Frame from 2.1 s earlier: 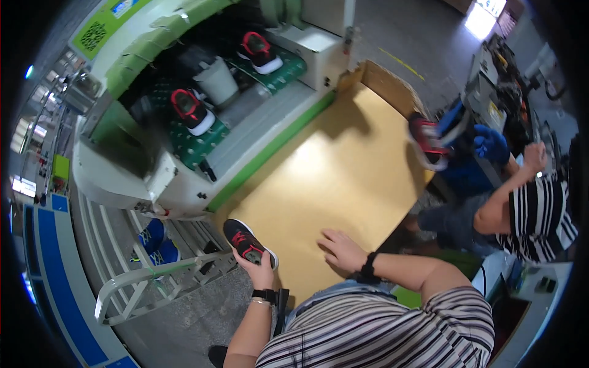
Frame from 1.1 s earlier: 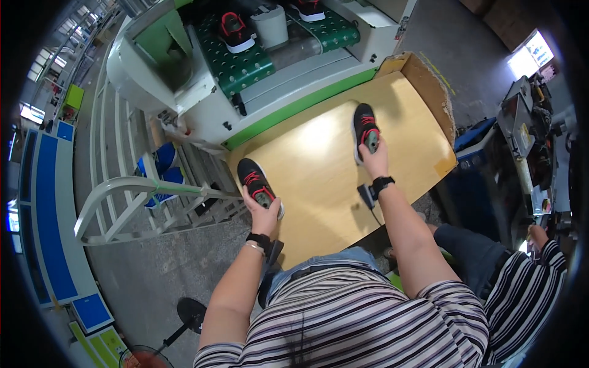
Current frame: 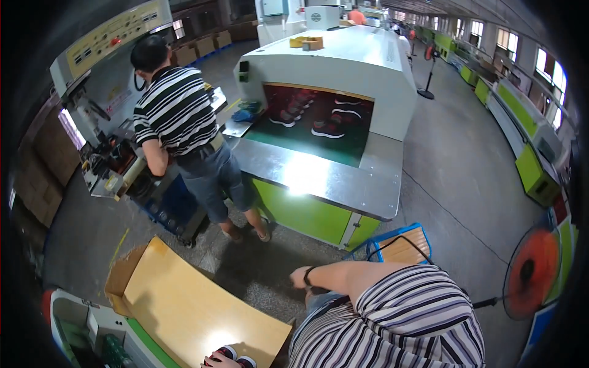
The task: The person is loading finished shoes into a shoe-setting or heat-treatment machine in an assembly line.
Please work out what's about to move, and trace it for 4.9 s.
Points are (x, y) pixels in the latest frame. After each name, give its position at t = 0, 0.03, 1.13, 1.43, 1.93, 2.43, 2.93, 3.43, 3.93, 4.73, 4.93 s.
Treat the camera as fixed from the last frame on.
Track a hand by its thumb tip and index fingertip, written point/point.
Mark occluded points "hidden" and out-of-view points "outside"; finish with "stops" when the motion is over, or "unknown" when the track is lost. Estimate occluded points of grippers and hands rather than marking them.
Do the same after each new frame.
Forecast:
black sneaker with red laces: (246, 362) (246, 362) (246, 362) (246, 362) (246, 362) (246, 362) (246, 362) (246, 362) (246, 362) outside outside
black sneaker with red laces: (225, 354) (225, 354) (225, 354) (225, 354) (225, 354) (225, 354) (225, 354) (214, 363) outside hidden hidden
black sneaker with red laces: hidden hidden (134, 304) (134, 304) (134, 304) (131, 305) (174, 314) (165, 322) (97, 344) (100, 362) (100, 362)
left hand: (213, 352)/(207, 357) (214, 352)/(207, 357) (213, 352)/(205, 356) (215, 349)/(206, 354) (217, 348)/(208, 354) (225, 352)/(208, 360) (222, 350)/(205, 366) (216, 350)/outside unknown
right hand: (297, 290)/(293, 287) (306, 283)/(307, 281) (331, 282)/(332, 278) (331, 279)/(332, 274) (280, 267)/(281, 265) (155, 308)/(159, 295) (175, 286)/(165, 292) (181, 338)/(177, 310) (111, 341)/(93, 330) (198, 336)/(184, 339) (163, 327)/(142, 312)

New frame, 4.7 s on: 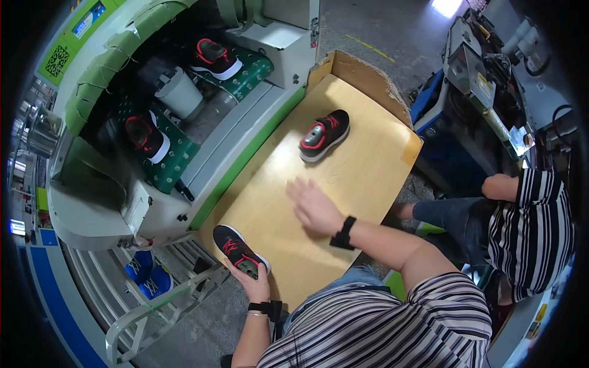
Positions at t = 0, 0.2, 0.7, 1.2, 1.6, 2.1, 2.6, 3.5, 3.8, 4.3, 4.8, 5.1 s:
black sneaker with red laces: (240, 251) (241, 254) (236, 255) (160, 222) (150, 164) (123, 173) (123, 173) (123, 173) (123, 173) (123, 173) hidden hidden
black sneaker with red laces: (324, 135) (323, 137) (281, 211) (251, 147) (216, 71) (184, 79) (184, 79) (184, 79) (184, 79) (184, 79) hidden hidden
black sneaker with red laces: hidden hidden hidden hidden hidden hidden (354, 141) (313, 131) (315, 148) (300, 235) (317, 241) (317, 241)
left hand: (261, 266)/(226, 259) (261, 267)/(225, 261) (262, 260)/(227, 253) (200, 228)/(156, 212) (179, 153)/(143, 158) (262, 252)/(229, 238) unknown
right hand: (298, 211)/(290, 191) (302, 155)/(321, 124) (302, 222)/(291, 195) (285, 145)/(293, 112) (240, 72)/(246, 46) (309, 262)/(292, 236) (315, 266)/(297, 238) (321, 159)/(331, 137) (295, 138)/(307, 133) (302, 259)/(302, 257) (335, 281)/(341, 274) (342, 337)/(345, 335)

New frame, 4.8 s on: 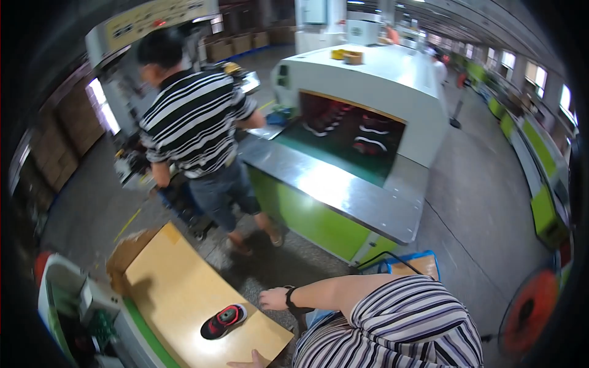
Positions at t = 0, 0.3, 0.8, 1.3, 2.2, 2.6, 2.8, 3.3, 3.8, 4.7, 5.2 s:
right hand: (267, 310)/(263, 304) (364, 284)/(363, 280) (344, 291)/(347, 290) (346, 293)/(350, 292) (341, 297)/(346, 294) stops

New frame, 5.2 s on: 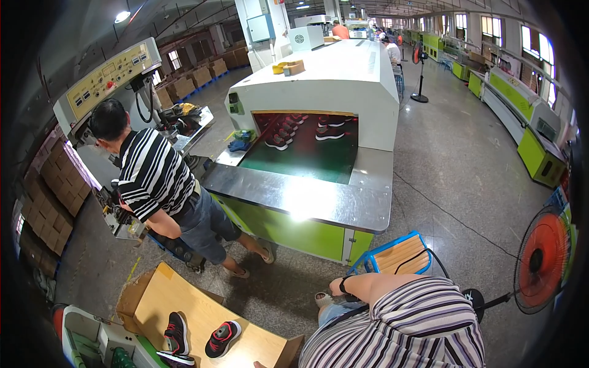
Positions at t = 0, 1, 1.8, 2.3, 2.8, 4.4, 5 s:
black sneaker with red laces: (223, 339) (223, 339) (223, 339) (223, 339) (222, 340) (212, 346) (212, 346)
black sneaker with red laces: (176, 360) (176, 360) (176, 360) (176, 360) (176, 360) outside (213, 367)
black sneaker with red laces: hidden hidden (154, 344) (154, 344) (154, 344) (160, 346) outside
right hand: (332, 296)/(336, 293) (335, 296)/(340, 292) (340, 295)/(342, 290) (331, 288)/(331, 284) (239, 332)/(221, 326) (186, 361)/(167, 355) (218, 352)/(207, 359)

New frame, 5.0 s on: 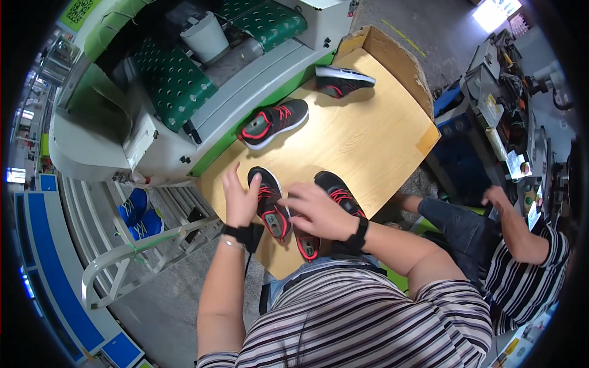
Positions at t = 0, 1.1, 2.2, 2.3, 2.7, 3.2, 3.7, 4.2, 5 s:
black sneaker with red laces: (306, 235) (306, 235) (306, 235) (306, 235) (311, 235) (307, 218) (255, 7) outside outside
black sneaker with red laces: (339, 195) outside (246, 1) (246, 1) (246, 1) (246, 1) (246, 1) (246, 1) hidden
black sneaker with red laces: (273, 124) (153, 68) (153, 59) (153, 59) (153, 59) (153, 59) (153, 59) (153, 59) hidden
black sneaker with red laces: (344, 81) (344, 81) (340, 161) (320, 161) (324, 161) (171, 95) (162, 76) stops
black sneaker with red laces: hidden hidden hidden (333, 82) (333, 82) (333, 82) (333, 82) (348, 90) (294, 195)
left hand: (259, 177)/(236, 163) (154, 68)/(145, 75) (325, 198)/(302, 168) (331, 185)/(302, 163) (328, 164)/(311, 152) (178, 86)/(149, 96) (205, 132)/(177, 117) (238, 221)/(228, 207) (252, 224)/(241, 208)
right hand: (296, 220)/(285, 198) (243, 17)/outside (345, 177)/(360, 159) (340, 190)/(352, 167) (325, 237)/(327, 211) (316, 237)/(315, 211) (259, 22)/(269, 1) (319, 95)/(352, 77) (312, 204)/(312, 165)

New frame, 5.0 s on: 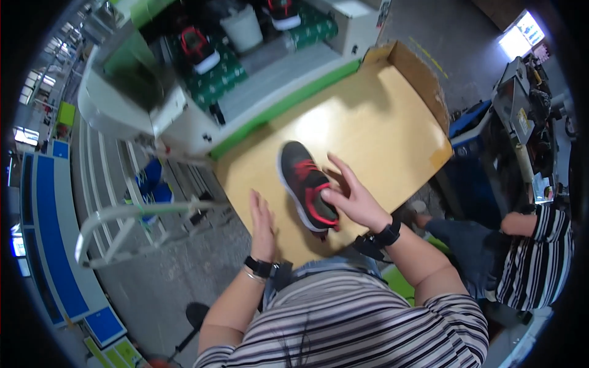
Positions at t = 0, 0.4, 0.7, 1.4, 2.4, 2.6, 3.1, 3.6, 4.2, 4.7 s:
black sneaker with red laces: (319, 231) (265, 211) (258, 203) (211, 65) (192, 41) stops
black sneaker with red laces: (308, 186) (306, 194) (310, 197) (329, 85) outside stops
black sneaker with red laces: hidden hidden (462, 164) (462, 164) (401, 110) (358, 146) (330, 217) (327, 212) stops
black sneaker with red laces: hidden hidden hidden hidden hidden hidden hidden (460, 106) (460, 106) (402, 94)
left hand: (262, 208)/(253, 193) (289, 229)/(252, 210) (261, 212)/(243, 188) (217, 56)/(203, 56) (280, 225)/(256, 193) (278, 223)/(252, 192) (278, 232)/(259, 185) (281, 228)/(263, 180) (283, 233)/(264, 184) (278, 239)/(257, 191)
right hand: (325, 194)/(330, 157) (312, 225)/(319, 188) (322, 221)/(324, 191) (348, 96)/(366, 64) (388, 122)/(411, 114) (358, 172)/(363, 144) (337, 238)/(354, 219) (343, 298)/(346, 297) (352, 225)/(364, 213) (375, 120)/(384, 98)

